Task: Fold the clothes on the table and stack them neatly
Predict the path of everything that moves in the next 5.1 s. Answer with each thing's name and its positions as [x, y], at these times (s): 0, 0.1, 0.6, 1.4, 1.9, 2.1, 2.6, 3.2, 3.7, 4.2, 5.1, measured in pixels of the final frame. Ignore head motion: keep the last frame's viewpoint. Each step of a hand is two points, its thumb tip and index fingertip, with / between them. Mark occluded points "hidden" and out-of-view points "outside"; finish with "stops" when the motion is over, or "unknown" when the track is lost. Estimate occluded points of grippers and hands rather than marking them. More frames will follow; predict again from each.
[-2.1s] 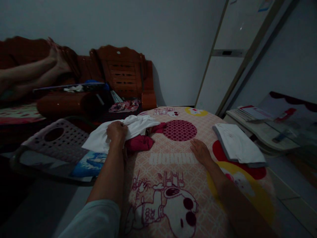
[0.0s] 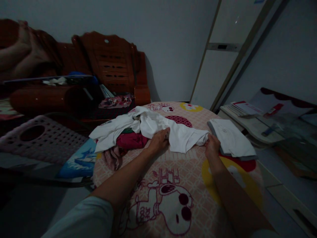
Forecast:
white T-shirt: [169, 130] [170, 130] [166, 129] [163, 131] [163, 132] [163, 132] [164, 132] [164, 131] [165, 130] [168, 133] [174, 133]
left hand: [166, 140]/[170, 129] [168, 140]/[171, 127] [155, 125]/[158, 126] [148, 121]/[146, 127] [150, 120]/[147, 127] [151, 120]/[148, 127] [150, 122]/[151, 123] [165, 135]/[157, 137] [161, 132]/[159, 133] [148, 119]/[146, 121] [170, 139]/[176, 133]
right hand: [208, 134]/[208, 137] [208, 134]/[207, 137] [198, 135]/[198, 140] [191, 139]/[193, 135] [199, 135]/[200, 134] [198, 135]/[200, 134] [193, 140]/[193, 140] [195, 139]/[194, 140] [185, 144]/[187, 138] [204, 133]/[202, 136] [208, 135]/[207, 136]

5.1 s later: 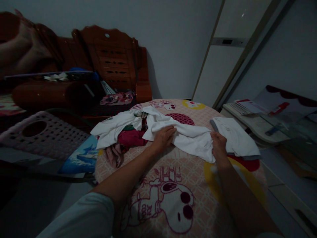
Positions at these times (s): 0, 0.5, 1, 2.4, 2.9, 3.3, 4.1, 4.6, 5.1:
white T-shirt: [176, 131] [176, 131] hidden [169, 131] [170, 130] [170, 130] [170, 131] [169, 131] [173, 132]
left hand: [172, 137]/[178, 130] [176, 140]/[178, 138] unknown
right hand: [211, 133]/[209, 134] [210, 133]/[208, 134] [197, 136]/[196, 132] [209, 132]/[208, 135] [206, 131]/[204, 124] [194, 138]/[192, 136] [200, 135]/[201, 137] [201, 136]/[200, 136] [211, 130]/[209, 130]

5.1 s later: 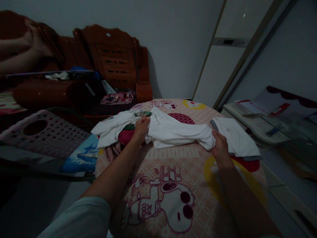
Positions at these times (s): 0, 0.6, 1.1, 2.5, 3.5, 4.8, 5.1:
white T-shirt: [173, 132] [173, 134] [171, 136] [186, 137] [185, 146] stops
left hand: [150, 118]/[150, 122] [149, 116]/[151, 118] [192, 162]/[195, 164] [172, 138]/[173, 139] [183, 144]/[186, 139] [170, 137]/[170, 140] [184, 142]/[183, 134]
right hand: [212, 130]/[209, 131] [188, 153]/[185, 155] [192, 137]/[189, 134] [213, 133]/[215, 129] [188, 139]/[186, 139] [204, 136]/[201, 134] [193, 140]/[192, 140]

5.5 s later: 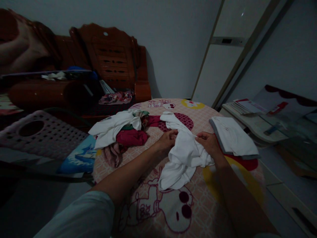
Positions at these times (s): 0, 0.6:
left hand: [180, 143]/[181, 133] [156, 130]/[156, 132]
right hand: [197, 138]/[198, 139] [213, 140]/[217, 145]

